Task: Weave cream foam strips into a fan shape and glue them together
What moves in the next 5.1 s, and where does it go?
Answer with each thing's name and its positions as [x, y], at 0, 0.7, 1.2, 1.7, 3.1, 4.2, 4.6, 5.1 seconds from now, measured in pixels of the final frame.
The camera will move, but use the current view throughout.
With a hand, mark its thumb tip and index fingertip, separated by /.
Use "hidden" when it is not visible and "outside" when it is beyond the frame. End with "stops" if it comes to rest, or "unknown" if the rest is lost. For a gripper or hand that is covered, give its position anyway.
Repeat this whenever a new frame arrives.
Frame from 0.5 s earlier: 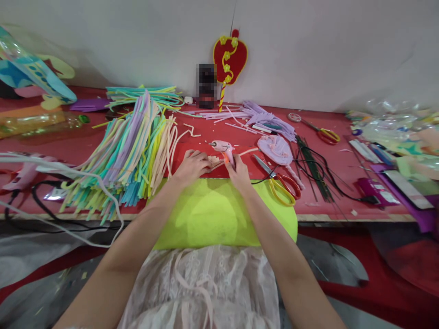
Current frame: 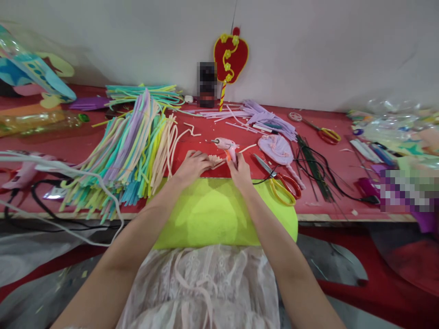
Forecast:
small pink glue gun with orange trigger: [228, 147] [217, 152] [217, 152] [217, 153] [218, 155] [214, 158] stops
left hand: [211, 168]/[213, 168] [206, 166]/[208, 158] [208, 165]/[208, 164] [204, 164]/[206, 161] [204, 164]/[205, 162] [201, 162]/[203, 162] stops
right hand: [229, 160]/[230, 159] [221, 165]/[220, 159] [220, 165]/[220, 160] [221, 165]/[221, 163] [222, 167]/[222, 166] [219, 171]/[219, 166] stops

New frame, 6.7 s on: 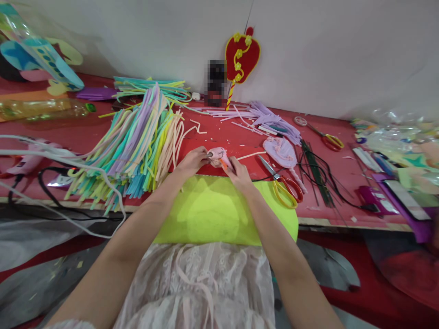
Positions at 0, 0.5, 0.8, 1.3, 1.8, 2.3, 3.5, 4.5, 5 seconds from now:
small pink glue gun with orange trigger: [219, 154] [222, 153] [222, 152] [220, 152] [221, 151] [221, 152] [248, 158] [244, 164] [246, 163]
left hand: [208, 161]/[210, 160] [215, 160]/[217, 159] [215, 162]/[215, 161] [215, 160]/[216, 157] [214, 160]/[214, 159] [216, 161]/[218, 161] [215, 164]/[222, 155] stops
right hand: [224, 167]/[224, 165] [225, 166]/[226, 164] [226, 166]/[226, 162] [225, 166]/[225, 159] [225, 165]/[225, 160] [225, 165]/[225, 159] [242, 170]/[254, 164] [242, 176]/[250, 167] [244, 176]/[253, 168]

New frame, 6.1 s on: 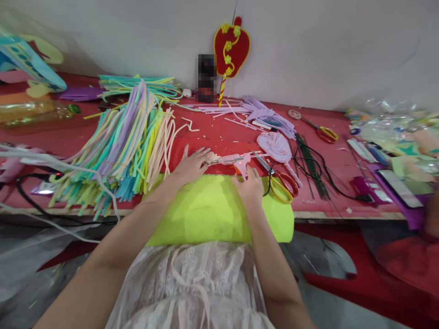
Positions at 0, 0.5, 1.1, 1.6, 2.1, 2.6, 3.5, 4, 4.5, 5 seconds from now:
small pink glue gun with orange trigger: [238, 162] [241, 161] [243, 161] [245, 161] [250, 139] [242, 139] stops
right hand: [237, 175]/[244, 165] [239, 175]/[247, 166] [242, 175]/[250, 166] [243, 174]/[251, 166] [246, 150]/[259, 144] [243, 145]/[245, 141] [224, 162]/[223, 162] [224, 160]/[222, 162] stops

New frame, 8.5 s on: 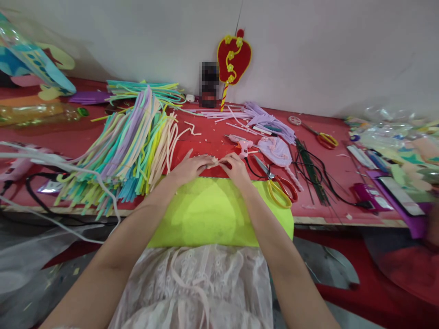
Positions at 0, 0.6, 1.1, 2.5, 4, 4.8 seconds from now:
woven cream strip piece: [213, 163] [213, 162] [212, 162] [212, 161] [212, 160] [213, 150]
left hand: [206, 166]/[216, 162] [206, 166]/[216, 163] [206, 166]/[215, 161] [208, 168]/[209, 164] [208, 157]/[208, 155] [209, 150]/[207, 149]
right hand: [221, 163]/[219, 162] [221, 163]/[220, 162] [223, 162]/[221, 162] [224, 161]/[220, 161] [241, 153]/[247, 156] unknown

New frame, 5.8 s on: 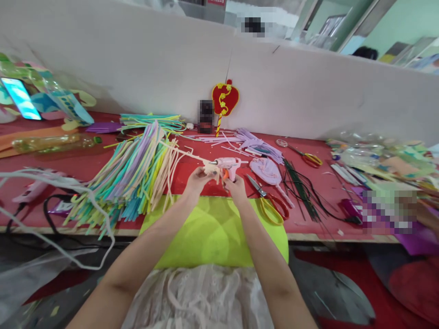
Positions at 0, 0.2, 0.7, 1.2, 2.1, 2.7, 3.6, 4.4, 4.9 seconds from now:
small pink glue gun with orange trigger: [228, 165] [228, 166] [236, 164] [236, 169] [236, 178] [236, 179] [236, 181] [237, 183] [239, 185]
woven cream strip piece: [211, 170] [210, 174] [207, 181] [209, 183] stops
left hand: [216, 174]/[209, 170] [215, 178]/[210, 173] [208, 182]/[207, 182] [203, 180]/[202, 179] [210, 187]/[208, 178] [212, 187]/[209, 178] [210, 187]/[208, 177] [211, 188]/[209, 182] [211, 187]/[209, 183]

